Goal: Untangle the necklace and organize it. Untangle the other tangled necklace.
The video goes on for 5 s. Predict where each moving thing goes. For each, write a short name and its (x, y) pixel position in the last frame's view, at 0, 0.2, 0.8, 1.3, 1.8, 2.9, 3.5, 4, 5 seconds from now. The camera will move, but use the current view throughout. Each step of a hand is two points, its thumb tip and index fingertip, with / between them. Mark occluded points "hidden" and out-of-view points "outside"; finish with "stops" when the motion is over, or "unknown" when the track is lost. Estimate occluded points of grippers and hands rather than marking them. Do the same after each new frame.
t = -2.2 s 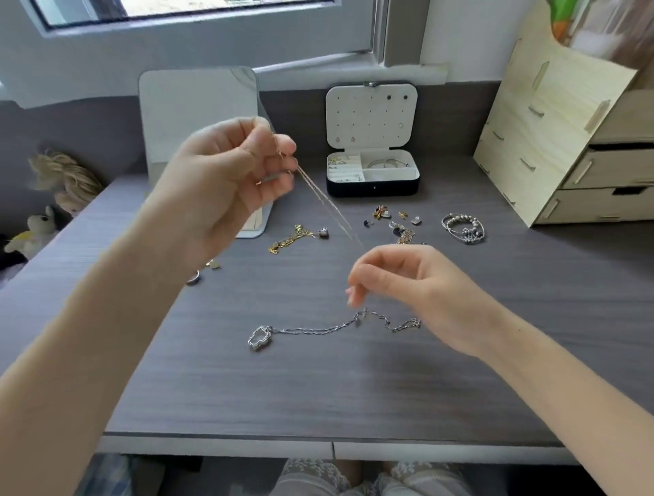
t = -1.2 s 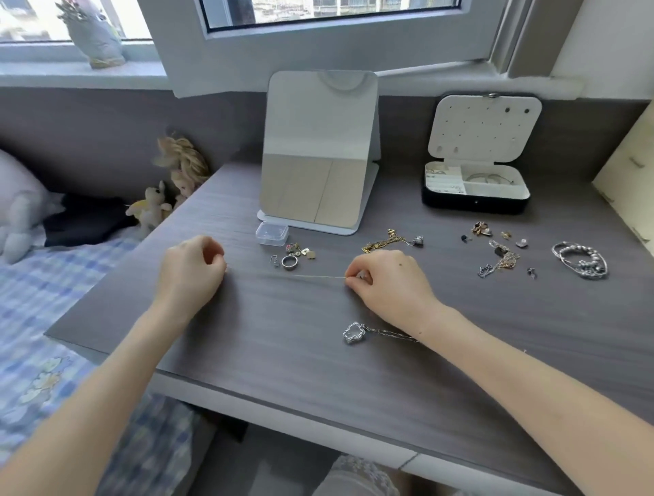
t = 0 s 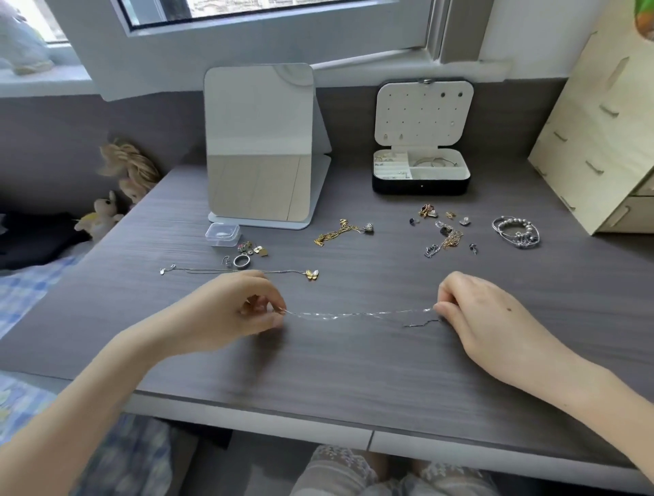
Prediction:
silver link necklace with clover pendant: (353, 314) (308, 287) (247, 290) (212, 297) stops
tangled gold and silver necklaces: (342, 228) (342, 228) (342, 228) (343, 228) (363, 230) (431, 325) (411, 312) (435, 325) (415, 309)
left hand: (282, 317)/(283, 320) (222, 292)/(231, 292) (178, 284)/(184, 281) (324, 229)/(318, 226) (355, 211)/(356, 220) (428, 310)/(411, 314) (402, 282)/(401, 285) (429, 331)/(423, 324) (423, 284)/(418, 304)
right hand: (431, 300)/(442, 312) (393, 275)/(397, 285) (305, 278)/(312, 283) (363, 225)/(375, 210) (385, 212)/(388, 218) (466, 277)/(471, 291) (432, 324)/(446, 318) (464, 327)/(473, 337) (457, 270)/(464, 283)

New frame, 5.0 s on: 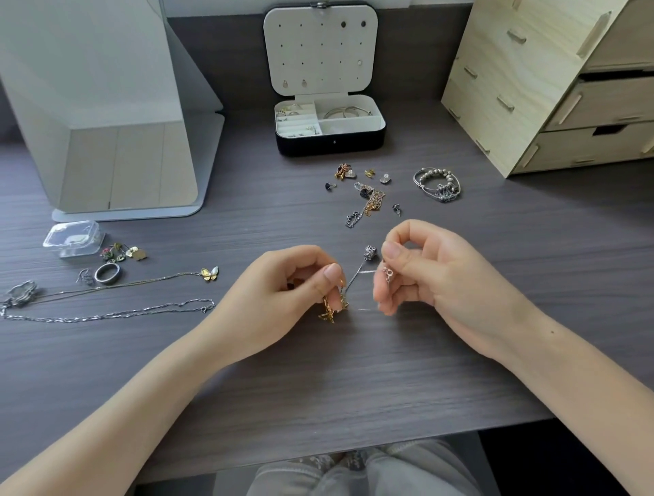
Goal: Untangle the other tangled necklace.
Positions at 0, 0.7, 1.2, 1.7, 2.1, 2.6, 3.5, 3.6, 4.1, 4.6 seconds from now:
tangled gold and silver necklaces: (339, 300) (353, 326) (357, 323) (375, 318) (380, 310) (377, 307) (387, 307) stops
left hand: (344, 268)/(342, 291) (344, 332)/(338, 341) (358, 316)/(350, 316) (374, 311)/(391, 296) (383, 307)/(384, 309) (384, 300)/(380, 304) (379, 296)/(375, 301) (383, 295)/(377, 298) (386, 288)/(383, 291) (378, 281)/(376, 283)
right hand: (380, 244)/(390, 258) (389, 329)/(381, 330) (359, 315)/(375, 315) (388, 287)/(392, 283) (399, 277)/(400, 275) (372, 304)/(377, 311) (410, 280)/(415, 294) (414, 281)/(415, 289) (427, 298)/(410, 305) (401, 288)/(409, 300)

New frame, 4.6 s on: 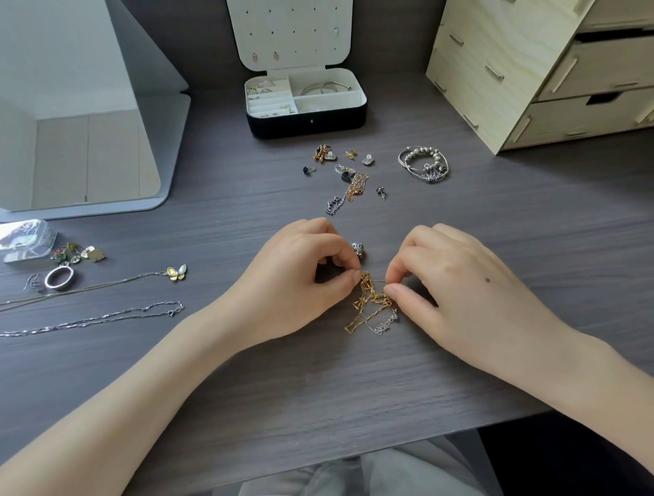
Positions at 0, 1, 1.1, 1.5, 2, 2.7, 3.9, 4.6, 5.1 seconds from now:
tangled gold and silver necklaces: (370, 297) (386, 246) (384, 236) (384, 221) (409, 234) (425, 262) (365, 269) (377, 261) (385, 263)
left hand: (362, 273)/(360, 274) (362, 255)/(361, 263) (362, 249)/(358, 257) (359, 233)/(353, 242) (365, 244)/(363, 257) (372, 272)/(377, 270) (326, 251)/(348, 235) (330, 239)/(348, 241) (357, 238)/(360, 246)
right hand: (387, 280)/(396, 291) (446, 158)/(440, 183) (446, 154)/(443, 180) (472, 135)/(461, 159) (466, 154)/(460, 175) (482, 190)/(476, 207) (371, 252)/(371, 259) (392, 235)/(390, 239) (393, 231)/(391, 233)

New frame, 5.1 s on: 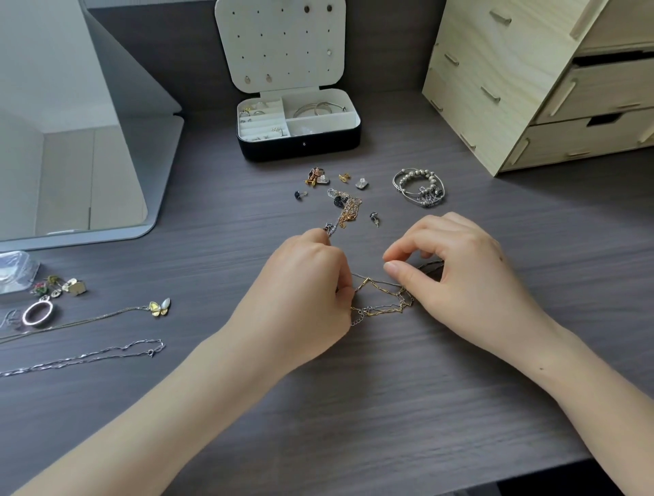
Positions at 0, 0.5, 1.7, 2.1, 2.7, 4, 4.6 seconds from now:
tangled gold and silver necklaces: (378, 296) (341, 295) (373, 286) (391, 298) (371, 318) (392, 280) (397, 278)
left hand: (348, 269)/(351, 277) (331, 255)/(332, 270) (335, 263)/(345, 260) (347, 329)/(359, 319) (339, 327)/(340, 317) (315, 308)/(317, 284) (333, 283)/(333, 285)
right hand: (386, 262)/(384, 263) (352, 287)/(348, 292) (373, 228)/(363, 223) (465, 286)/(433, 274) (404, 330)/(394, 320) (415, 252)/(425, 260) (419, 254)/(424, 254)

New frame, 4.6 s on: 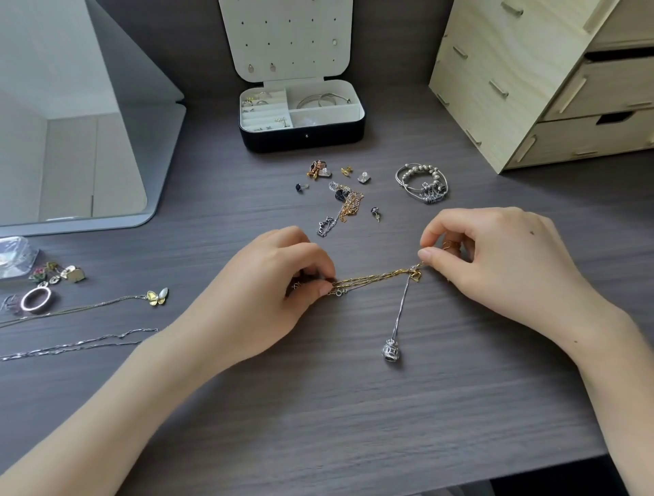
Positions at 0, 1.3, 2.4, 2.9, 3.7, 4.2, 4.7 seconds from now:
tangled gold and silver necklaces: (396, 274) (393, 261) (361, 275) (336, 279) (340, 280) (369, 281) (374, 274)
left hand: (331, 278)/(331, 280) (317, 210)/(319, 221) (336, 273)/(343, 223) (323, 272)/(329, 227) (280, 244)/(312, 222) (276, 241)/(302, 223) (376, 296)/(354, 295)
right hand: (419, 250)/(425, 251) (421, 244)/(428, 253) (362, 272)/(359, 276) (340, 286)/(352, 284) (332, 339)/(331, 341) (389, 261)/(393, 264) (396, 251)/(407, 256)

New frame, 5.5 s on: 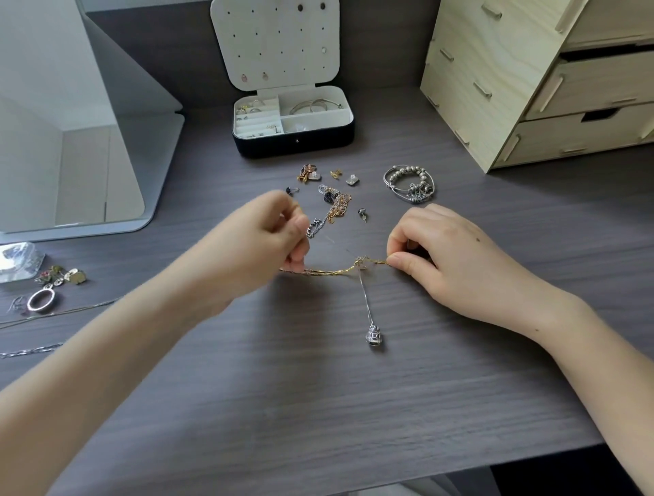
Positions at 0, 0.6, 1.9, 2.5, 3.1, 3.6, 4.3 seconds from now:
tangled gold and silver necklaces: (357, 266) (365, 264) (391, 278) (397, 291) (371, 340) (384, 305) (378, 293)
left hand: (302, 213)/(303, 230) (351, 212)/(343, 208) (321, 275)/(319, 284) (394, 323)/(384, 340) (365, 343)/(367, 355) (323, 325)/(315, 339) (347, 262)/(338, 260)
right hand: (387, 255)/(392, 258) (389, 254)/(400, 261) (425, 266)/(435, 277) (410, 266)/(421, 269) (362, 345)/(343, 341) (332, 277)/(325, 271) (337, 252)/(320, 246)

